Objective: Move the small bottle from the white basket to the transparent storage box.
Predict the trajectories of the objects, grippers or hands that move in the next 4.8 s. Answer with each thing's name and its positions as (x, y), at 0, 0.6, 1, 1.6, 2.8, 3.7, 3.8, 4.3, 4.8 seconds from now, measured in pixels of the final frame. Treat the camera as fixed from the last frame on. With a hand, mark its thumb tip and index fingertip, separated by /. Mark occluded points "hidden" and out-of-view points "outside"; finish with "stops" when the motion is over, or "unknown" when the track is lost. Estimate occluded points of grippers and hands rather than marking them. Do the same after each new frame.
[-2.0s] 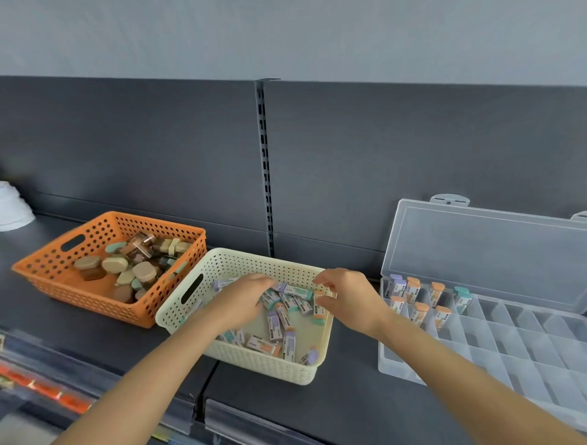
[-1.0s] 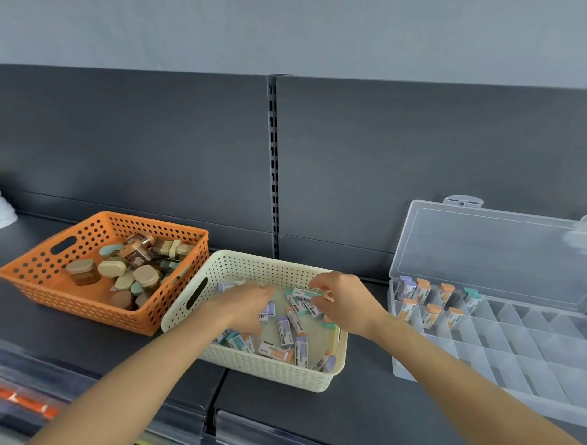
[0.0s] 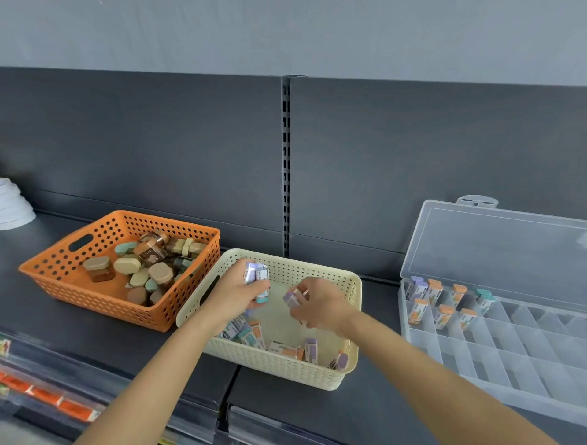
purple-capped small bottle: (250, 273) (332, 259) (397, 273) (400, 300) (401, 295) (384, 292) (383, 292) (389, 295) (431, 308)
teal-capped small bottle: (262, 284) (347, 270) (415, 285) (422, 307) (421, 303) (404, 298) (404, 298) (411, 301) (460, 326)
teal-capped small bottle: hidden hidden hidden hidden hidden hidden hidden (398, 292) (447, 307)
purple-capped small bottle: (293, 299) (409, 306) (508, 321) (521, 296) (504, 274) (425, 285) (422, 288) (424, 293) (424, 293)
orange-capped small bottle: (301, 296) (392, 285) (480, 320) (491, 300) (466, 300) stops
left hand: (267, 281)/(266, 273) (350, 264)/(347, 257) (423, 278)/(412, 274) (425, 296)/(409, 294) (427, 296)/(409, 289) (406, 293)/(390, 286) (405, 293)/(389, 286) (412, 300)/(399, 289) (461, 316)/(449, 299)
right hand: (295, 306)/(296, 305) (388, 274)/(383, 282) (475, 299)/(469, 312) (496, 285)/(500, 288) (503, 274)/(490, 261) (427, 276)/(423, 279) (421, 281)/(416, 280) (441, 266)/(429, 264) (463, 311)/(460, 304)

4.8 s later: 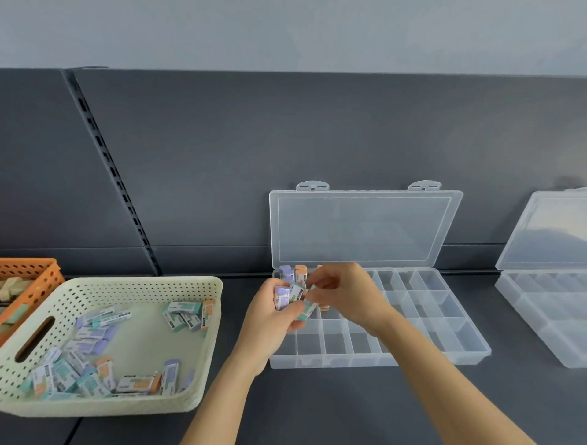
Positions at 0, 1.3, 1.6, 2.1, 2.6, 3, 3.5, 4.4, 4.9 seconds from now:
purple-capped small bottle: (282, 297) (298, 295) (314, 292) (306, 295) (295, 298) (276, 292) (283, 304) (285, 309) (285, 309)
teal-capped small bottle: (307, 308) (351, 271) (349, 274) (346, 281) stops
teal-capped small bottle: (295, 293) (316, 295) (330, 292) (352, 299) (349, 297) hidden hidden (351, 295) (351, 295)
orange-capped small bottle: (285, 299) (285, 299) (285, 299) (285, 299) (285, 299) (285, 299) hidden hidden (299, 290)
left hand: (306, 299)/(297, 285) (320, 301)/(315, 285) (338, 299)/(333, 288) (313, 296)/(323, 291) (301, 299)/(303, 297) (278, 293)/(284, 291) (284, 301)/(285, 297) (257, 295)/(254, 273) (261, 302)/(260, 279)
right hand: (309, 294)/(307, 287) (349, 275)/(345, 263) (341, 291)/(338, 288) (360, 291)/(355, 289) (350, 289)/(345, 279) (338, 285)/(333, 270) (326, 284)/(321, 271) (286, 284)/(284, 274) (304, 276)/(309, 280)

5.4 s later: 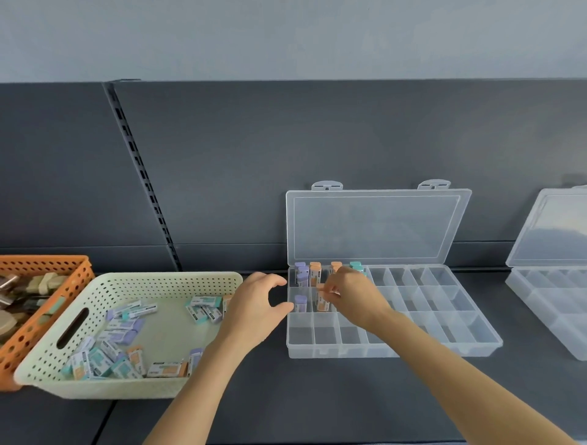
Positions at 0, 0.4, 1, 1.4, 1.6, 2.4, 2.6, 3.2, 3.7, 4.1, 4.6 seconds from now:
teal-capped small bottle: hidden hidden hidden hidden hidden (129, 306) (128, 306) (128, 302) (160, 285) (246, 269) (273, 285)
teal-capped small bottle: hidden hidden hidden hidden hidden (116, 306) (116, 306) (114, 304) (144, 283) (231, 266) (259, 284)
purple-capped small bottle: hidden hidden hidden hidden hidden hidden hidden (165, 320) (198, 286) (286, 280) (304, 304)
orange-capped small bottle: hidden hidden (177, 368) (177, 368) (177, 368) (177, 368) (177, 368) (198, 340) (218, 313) (265, 306) (320, 298)
left hand: (287, 298)/(285, 276) (256, 296)/(257, 277) (193, 320)/(211, 286) (190, 326)/(217, 301) (183, 334)/(193, 315) (130, 317)/(139, 294) (132, 315)/(137, 292) (136, 312)/(135, 292) (162, 285)/(163, 269) (246, 270)/(250, 253) (274, 285)/(277, 270)
right hand: (322, 285)/(323, 287) (306, 271)/(303, 272) (232, 277)/(224, 278) (223, 278)/(212, 278) (221, 279)/(214, 275) (167, 379)/(167, 318) (162, 377)/(166, 314) (180, 322)/(176, 313) (195, 277)/(197, 293) (286, 270)/(288, 284) (302, 302)/(304, 301)

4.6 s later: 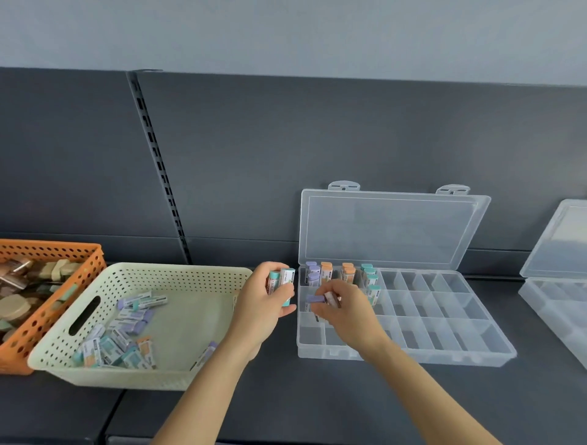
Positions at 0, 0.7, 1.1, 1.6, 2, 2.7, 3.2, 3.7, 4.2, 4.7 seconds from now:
teal-capped small bottle: (287, 284) (281, 292) (288, 294) (303, 290) (305, 292) (346, 295) (396, 289) (378, 305) stops
teal-capped small bottle: (272, 282) (269, 290) (274, 291) (290, 289) (292, 293) (333, 294) (354, 289) (360, 296) (383, 306) (388, 325)
purple-capped small bottle: (316, 304) (315, 314) (317, 321) stops
orange-capped small bottle: (332, 299) (326, 303) (343, 303) (362, 306) (342, 322) stops
left hand: (287, 283)/(291, 269) (284, 292)/(285, 277) (290, 294)/(292, 279) (306, 289)/(309, 280) (308, 301)/(312, 281) (353, 306)/(348, 283) (355, 288)/(364, 284) (362, 295)/(369, 284) (384, 304)/(387, 293) (392, 318)/(390, 303)
right hand: (314, 302)/(316, 301) (312, 306)/(312, 292) (339, 300)/(328, 287) (355, 297)/(364, 294) (343, 311)/(338, 308) (349, 294)/(348, 286) (403, 283)/(402, 279) (379, 301)/(375, 294) (403, 288)/(394, 279) (411, 298)/(405, 283)

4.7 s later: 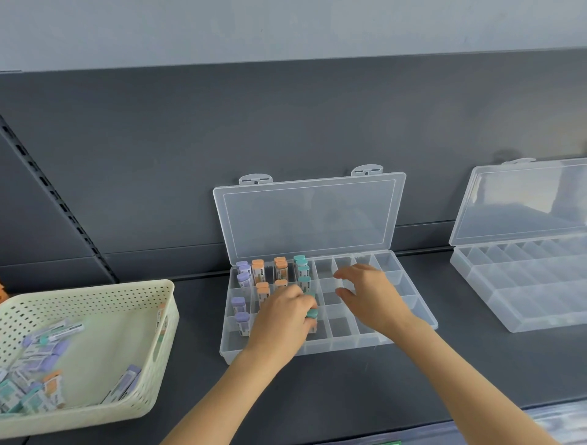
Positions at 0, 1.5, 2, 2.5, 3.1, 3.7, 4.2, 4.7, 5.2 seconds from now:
purple-capped small bottle: hidden hidden hidden hidden hidden outside outside outside (25, 316)
teal-capped small bottle: hidden hidden hidden (70, 339) (57, 324) outside outside outside (11, 330)
purple-capped small bottle: hidden hidden hidden hidden hidden hidden hidden (31, 335) (36, 317)
left hand: (318, 309)/(318, 294) (179, 318)/(169, 266) (65, 344)/(72, 305) (57, 359)/(77, 325) (64, 328)/(67, 328) outside outside outside (36, 305)/(34, 289)
right hand: (338, 285)/(333, 271) (215, 303)/(224, 268) (108, 327)/(124, 289) (95, 338)/(109, 304) (99, 333)/(111, 303) (37, 347)/(54, 328) (24, 367)/(40, 352) (62, 344)/(61, 346) (66, 308)/(70, 304)

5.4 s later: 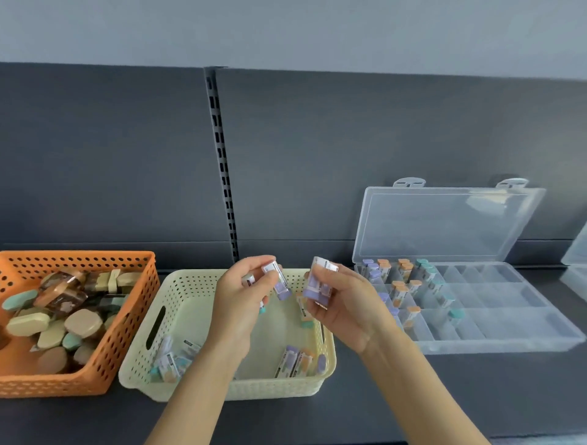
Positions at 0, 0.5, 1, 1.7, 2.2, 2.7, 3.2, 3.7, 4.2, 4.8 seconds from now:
purple-capped small bottle: (277, 281) (422, 273) (482, 264) (455, 270) (462, 269) (462, 269) (462, 269) (462, 269) (462, 269) hidden
teal-capped small bottle: (256, 291) (392, 271) (459, 255) (450, 253) (444, 251) (435, 251) (446, 257) (463, 259) (459, 261) (467, 265)
purple-capped small bottle: (315, 279) (463, 276) (552, 283) (555, 286) (538, 254) (488, 259) (486, 269) (494, 268) stops
purple-capped small bottle: (327, 284) (468, 282) (548, 288) (559, 286) (536, 252) (479, 248) (476, 255) (506, 258) (484, 270) (488, 271)
left hand: (275, 273)/(277, 257) (411, 267)/(419, 259) (473, 253)/(473, 253) (451, 260)/(447, 261) (458, 254)/(448, 241) (440, 254)/(441, 248) (452, 261)/(452, 251) (469, 258)/(468, 251) (465, 260)/(462, 253) (475, 263)/(471, 255)
right hand: (310, 271)/(315, 273) (443, 277)/(443, 274) (527, 279)/(525, 277) (534, 286)/(537, 286) (518, 250)/(519, 253) (483, 252)/(476, 250) (473, 259)/(471, 256) (500, 252)/(497, 254) (488, 267)/(480, 266) (488, 264)/(481, 258)

